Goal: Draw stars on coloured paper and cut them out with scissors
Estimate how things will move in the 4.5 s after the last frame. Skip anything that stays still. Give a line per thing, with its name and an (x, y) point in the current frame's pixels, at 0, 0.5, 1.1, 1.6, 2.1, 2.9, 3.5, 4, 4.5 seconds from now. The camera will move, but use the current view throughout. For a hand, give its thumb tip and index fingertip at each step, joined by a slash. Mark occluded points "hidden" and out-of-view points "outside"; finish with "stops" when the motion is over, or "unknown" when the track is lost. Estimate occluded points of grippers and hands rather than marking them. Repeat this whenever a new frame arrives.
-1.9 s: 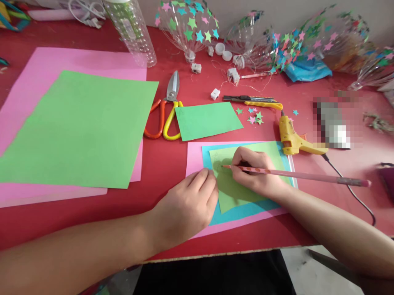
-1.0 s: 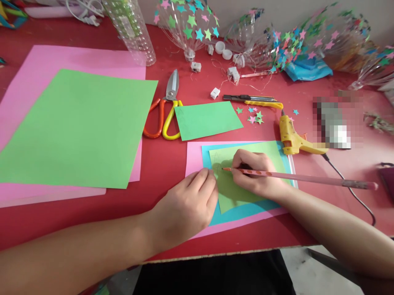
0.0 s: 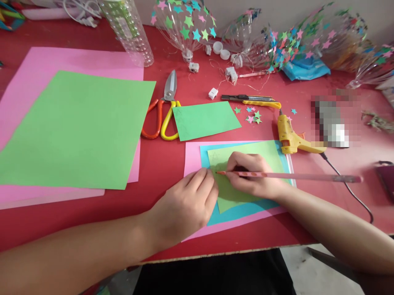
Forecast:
pink pencil: (288, 176) (295, 181) (283, 170) (287, 171) (291, 174) (297, 168) (287, 177) (281, 180) (292, 173)
small light green paper: (246, 175) (243, 167) stops
left hand: (209, 191)/(215, 181) (209, 183)/(213, 173) (204, 184)/(213, 175) (204, 186)/(212, 174) (204, 186)/(212, 175) (205, 186)/(212, 175) (204, 183)/(213, 175) (204, 173)/(213, 168) (204, 172)/(212, 169)
right hand: (230, 173)/(235, 176) (236, 173)/(234, 175) (231, 179)/(233, 184) (230, 171)/(234, 175) (233, 172)/(237, 176) (238, 178)/(242, 181) (229, 178)/(231, 182) (226, 179)/(228, 183) (234, 174)/(237, 177)

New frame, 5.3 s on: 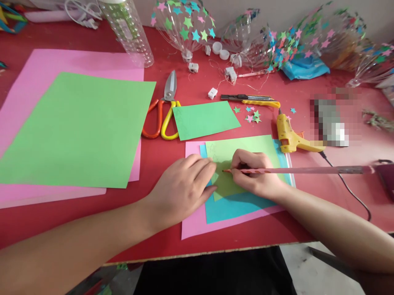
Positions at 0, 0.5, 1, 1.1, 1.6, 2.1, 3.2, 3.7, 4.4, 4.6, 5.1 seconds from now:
pink pencil: (298, 170) (292, 181) (292, 177) (300, 160) (287, 173) (285, 175) (298, 173) (297, 174) (281, 184) (284, 183) (298, 181)
small light green paper: (243, 166) (243, 166) (243, 166) (244, 165) (240, 157) stops
left hand: (217, 182)/(215, 171) (216, 182)/(215, 170) (216, 186)/(215, 169) (217, 185)/(216, 165) (210, 177)/(213, 156) stops
right hand: (236, 172)/(242, 174) (232, 179)/(235, 184) (230, 177)/(234, 182) (236, 159)/(238, 167) (232, 177)/(234, 181) (230, 178)/(232, 181) (235, 179)/(240, 180) (234, 179)/(240, 181) (226, 180)/(227, 182) (229, 178)/(230, 181) (234, 175)/(238, 178)

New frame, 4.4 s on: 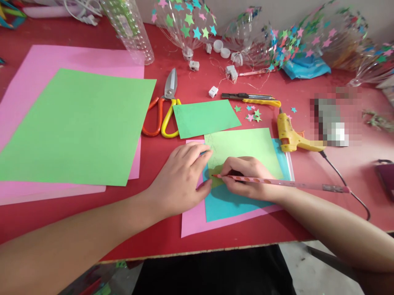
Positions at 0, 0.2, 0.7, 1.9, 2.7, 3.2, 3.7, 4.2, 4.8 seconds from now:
pink pencil: (281, 183) (285, 182) (299, 180) (294, 191) (252, 187) (250, 195) (253, 228) (244, 225) (258, 251)
small light green paper: (240, 156) (240, 156) (240, 156) (240, 156) (240, 158) (243, 164) (246, 167) (248, 160) (234, 145)
left hand: (210, 175)/(214, 155) (210, 175)/(214, 155) (210, 176)/(213, 155) (210, 175)/(214, 155) (211, 176)/(214, 154) (204, 161)/(212, 152) (204, 158)/(209, 148) (211, 163)/(213, 153) (196, 156)/(201, 159)
right hand: (226, 178)/(227, 181) (229, 177)/(231, 180) (234, 174)/(239, 177) (232, 183)/(236, 189) (217, 177)/(214, 154) (223, 190)/(217, 165) (233, 189)/(227, 189) (226, 185)/(226, 189) (237, 207)/(236, 215)

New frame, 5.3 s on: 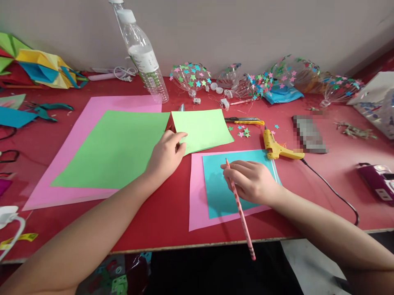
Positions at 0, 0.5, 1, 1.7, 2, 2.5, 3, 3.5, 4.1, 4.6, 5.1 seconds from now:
pink pencil: (240, 210) (243, 206) (259, 170) (258, 167) (258, 168) (258, 168) (266, 170) (267, 169) (257, 174) (258, 176) (266, 176)
left hand: (182, 143)/(186, 137) (220, 194)/(215, 181) (221, 199)/(219, 185) stops
right hand: (230, 177)/(224, 180) (222, 172)/(223, 169) (221, 172)/(222, 171) (222, 172)/(223, 174) (220, 170)/(224, 171) (220, 166)/(224, 168) (225, 172)/(228, 172) (225, 171)/(228, 172) (220, 172)/(221, 174) (219, 172)/(221, 174) (224, 171)/(227, 172)

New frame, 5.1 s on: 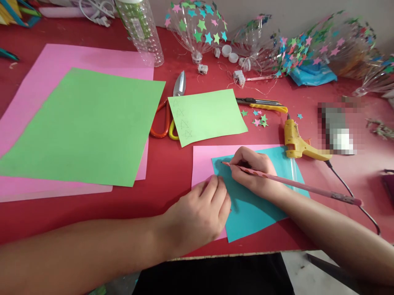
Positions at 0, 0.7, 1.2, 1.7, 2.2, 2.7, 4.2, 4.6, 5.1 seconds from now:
pink pencil: (292, 184) (290, 188) (286, 191) (298, 173) (294, 171) (293, 177) (305, 177) (307, 177) (301, 182)
right hand: (234, 169)/(238, 170) (232, 171)/(235, 174) (231, 176)/(231, 178) (235, 160)/(239, 168) (237, 168)/(241, 171) (236, 174)/(241, 180) (239, 174)/(245, 176) (241, 176)/(246, 178) (237, 175)/(243, 179)

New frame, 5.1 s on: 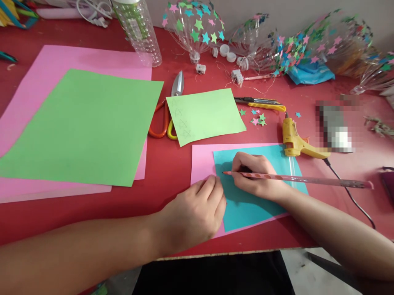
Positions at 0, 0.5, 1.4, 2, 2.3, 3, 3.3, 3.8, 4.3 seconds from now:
pink pencil: (299, 179) (289, 185) (304, 183) (308, 186) (303, 190) (297, 189) (295, 182) (296, 183) (311, 179)
blue paper sheet: (259, 186) (259, 186) (259, 186) (259, 186) (259, 186) (259, 186) (259, 186) (259, 186) (256, 178)
small pink paper sheet: (203, 164) (203, 164) (203, 164) (203, 164) (203, 164) (203, 164) (203, 164) (203, 164) (204, 155)
left hand: (221, 202)/(221, 191) (220, 201)/(223, 190) (219, 201)/(222, 189) (219, 201)/(221, 189) (219, 201)/(222, 191) (219, 201)/(221, 192) (220, 201)/(222, 191) (220, 200)/(221, 191) (224, 198)/(218, 175)
right hand: (236, 174)/(241, 177) (231, 173)/(235, 177) (238, 171)/(244, 175) (239, 171)/(246, 175) (236, 175)/(242, 180) (235, 178)/(240, 182) (234, 175)/(240, 179) (234, 176)/(240, 181) (244, 159)/(250, 161)

